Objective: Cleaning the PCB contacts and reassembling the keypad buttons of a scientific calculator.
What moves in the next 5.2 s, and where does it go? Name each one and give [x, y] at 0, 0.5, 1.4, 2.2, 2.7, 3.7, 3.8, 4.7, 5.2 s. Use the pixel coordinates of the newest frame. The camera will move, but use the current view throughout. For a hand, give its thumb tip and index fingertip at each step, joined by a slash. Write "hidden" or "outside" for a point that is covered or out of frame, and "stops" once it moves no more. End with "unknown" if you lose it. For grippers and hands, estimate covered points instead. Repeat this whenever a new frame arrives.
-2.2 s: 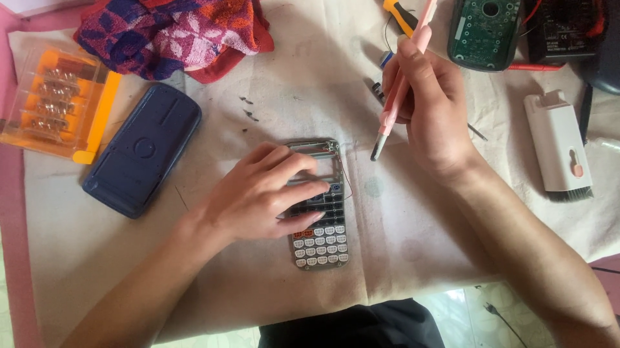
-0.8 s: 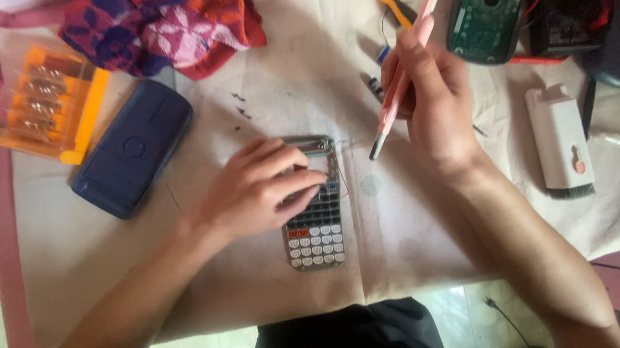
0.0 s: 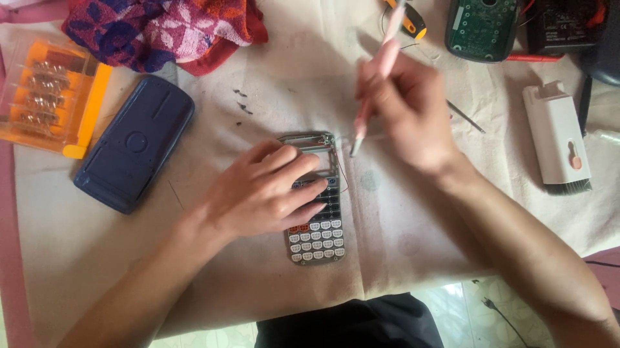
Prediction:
pink double-ended cleaning brush: [378, 75] [379, 71] [337, 129] [404, 65] [340, 130] [346, 133] [358, 119] [359, 115] [381, 105]
left hand: [328, 197]/[318, 184] [324, 213]/[312, 180] [287, 160]/[296, 137] [292, 174]/[293, 137] [289, 153]/[290, 141] stops
right hand: [367, 69]/[361, 97] [362, 66]/[383, 110] [326, 134]/[356, 159] [392, 52]/[367, 87] [319, 126]/[308, 137] [325, 143]/[316, 151] [332, 126]/[325, 134] [335, 104]/[341, 123] [367, 87]/[364, 109]

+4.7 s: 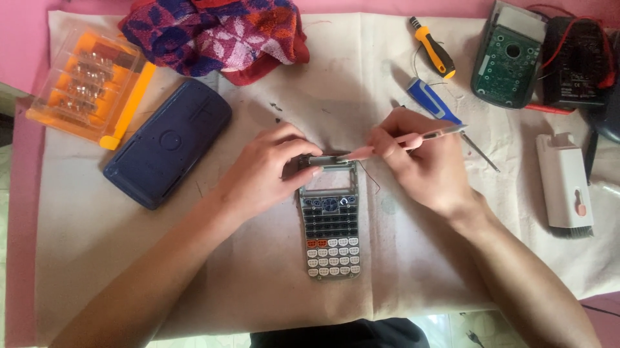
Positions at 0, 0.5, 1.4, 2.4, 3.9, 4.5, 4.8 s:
pink double-ended cleaning brush: [397, 144] [418, 138] [371, 159] [403, 160] [394, 124] [422, 111] [457, 99]
left hand: [317, 167]/[318, 156] [316, 169]/[317, 156] [314, 171]/[314, 155] [313, 169]/[318, 152] [302, 156]/[308, 132] [302, 156]/[310, 137] [308, 160]/[316, 133]
right hand: [377, 132]/[377, 149] [407, 120]/[400, 139] [347, 150]/[351, 161] [388, 159]/[372, 168] [383, 107]/[365, 134] [405, 106]/[387, 133] [445, 93]/[412, 111]

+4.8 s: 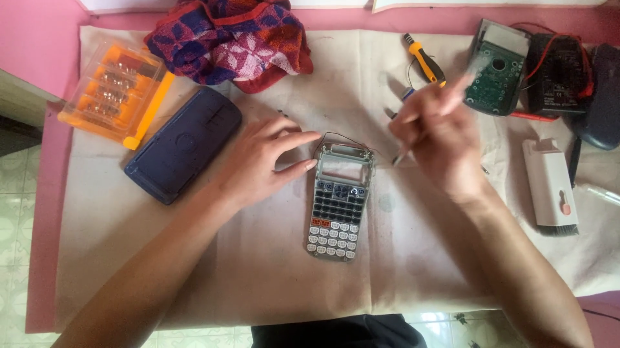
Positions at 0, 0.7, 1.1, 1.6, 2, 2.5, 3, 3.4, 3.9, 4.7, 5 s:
pink double-ended cleaning brush: [443, 104] [387, 150] [387, 156] [385, 213] [383, 214] [391, 218] [386, 218] [375, 213] [376, 213] [368, 231] [363, 233]
calculator front shell with keypad: [339, 202] [340, 205] [336, 206] [323, 212] stops
left hand: [312, 160]/[319, 135] [322, 179]/[326, 144] [312, 181]/[319, 144] [314, 216]/[327, 175] [315, 226]/[326, 186] [314, 227]/[326, 186] [312, 228]/[325, 188] [314, 227]/[326, 189] [311, 230]/[324, 192] [296, 242]/[301, 197] [296, 244]/[302, 196]
right hand: [432, 99]/[404, 115] [375, 167]/[364, 139] [377, 164]/[364, 137] [359, 208]/[347, 195] [358, 207]/[346, 197] [377, 210]/[356, 198] [370, 206]/[351, 201] [369, 199]/[357, 205] [368, 202]/[354, 204] [354, 218]/[323, 209] [341, 228]/[324, 208]

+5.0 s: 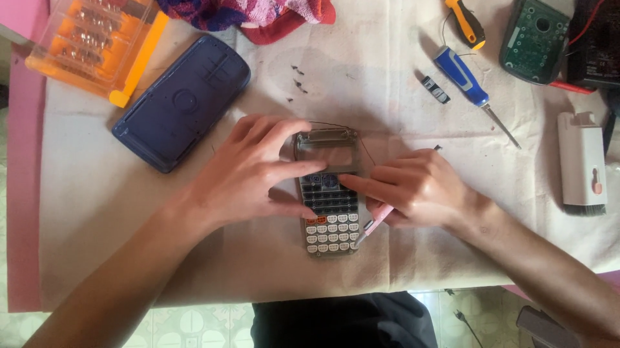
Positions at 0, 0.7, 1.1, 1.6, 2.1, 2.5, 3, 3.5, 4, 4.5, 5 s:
pink double-ended cleaning brush: [387, 207] [451, 186] [467, 163] [447, 171] [392, 198] stops
left hand: [313, 218]/[320, 165] [334, 266]/[310, 168] [329, 250]/[319, 168] [317, 185]/[310, 167] [305, 170]/[307, 173] [288, 167]/[301, 174] [299, 170]/[298, 181] [297, 160]/[302, 179] [306, 165]/[304, 170] [295, 160]/[311, 171] [317, 165]/[308, 166]
right hand: [362, 202]/[344, 179] [431, 151]/[402, 149] [429, 140]/[412, 129] [413, 147]/[395, 145] [359, 230]/[352, 162] [360, 236]/[349, 162] [360, 238]/[349, 162] [360, 238]/[350, 161] [361, 240]/[349, 161] stops

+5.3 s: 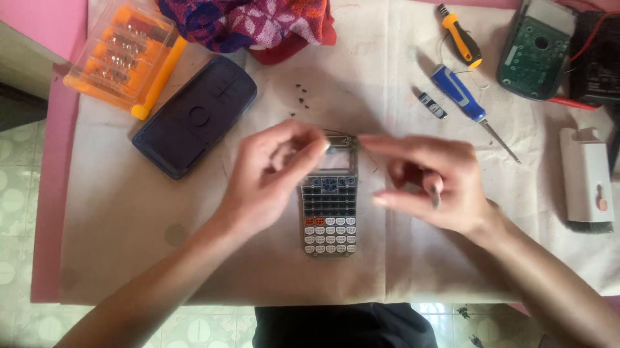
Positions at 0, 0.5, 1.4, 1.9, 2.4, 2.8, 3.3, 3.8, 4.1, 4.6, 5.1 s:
pink double-ended cleaning brush: [432, 182] [396, 70] [440, 94] [426, 63] [340, 107] [335, 120] [331, 141] [325, 140] [330, 139] [330, 152] [415, 162]
small blue calculator button: [327, 142] [328, 81] [320, 87] [298, 93] [270, 86] [297, 93] [301, 107] [295, 101] [300, 102] [301, 106] [306, 121]
left hand: [324, 151]/[329, 150] [331, 85]/[340, 90] [313, 92]/[326, 84] [296, 99]/[301, 89] [270, 94]/[280, 82] [294, 100]/[309, 98] [302, 111]/[310, 105] [295, 104]/[300, 106] [301, 104]/[303, 110] [302, 108]/[302, 99] [307, 127]/[314, 120]
right hand: [375, 202]/[371, 143] [328, 70]/[326, 81] [398, 72]/[370, 39] [398, 104]/[404, 53] [334, 126]/[321, 101] [346, 132]/[317, 97] [329, 148]/[312, 130] [319, 147]/[303, 144] [324, 146]/[311, 147] [329, 160]/[311, 157] [411, 177]/[406, 163]

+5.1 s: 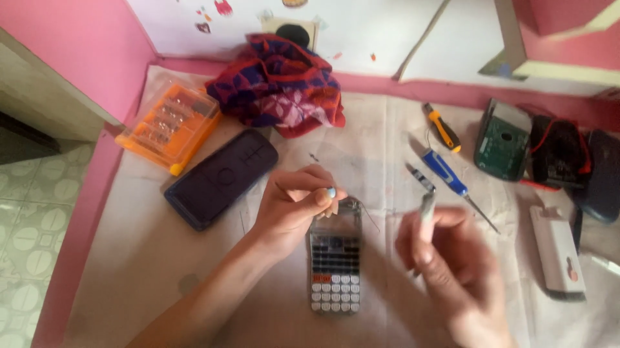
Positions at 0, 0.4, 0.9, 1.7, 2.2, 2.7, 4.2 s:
pink double-ended cleaning brush: [423, 235] [413, 239] [419, 257] [409, 245] [373, 239] [338, 247] [362, 267]
small blue calculator button: [331, 192] [347, 204] [368, 219] [369, 203] hidden hidden hidden
left hand: [333, 198]/[339, 192] [351, 222]/[365, 215] [361, 222]/[370, 216] [364, 206]/[372, 205] [302, 144]/[312, 127] [280, 131]/[289, 116] [308, 253]/[317, 241]
right hand: [422, 247]/[415, 235] [358, 224]/[365, 199] [372, 230]/[378, 223] [377, 218]/[378, 203] [338, 233]/[339, 223] [328, 232]/[312, 237] [347, 259]/[339, 242]

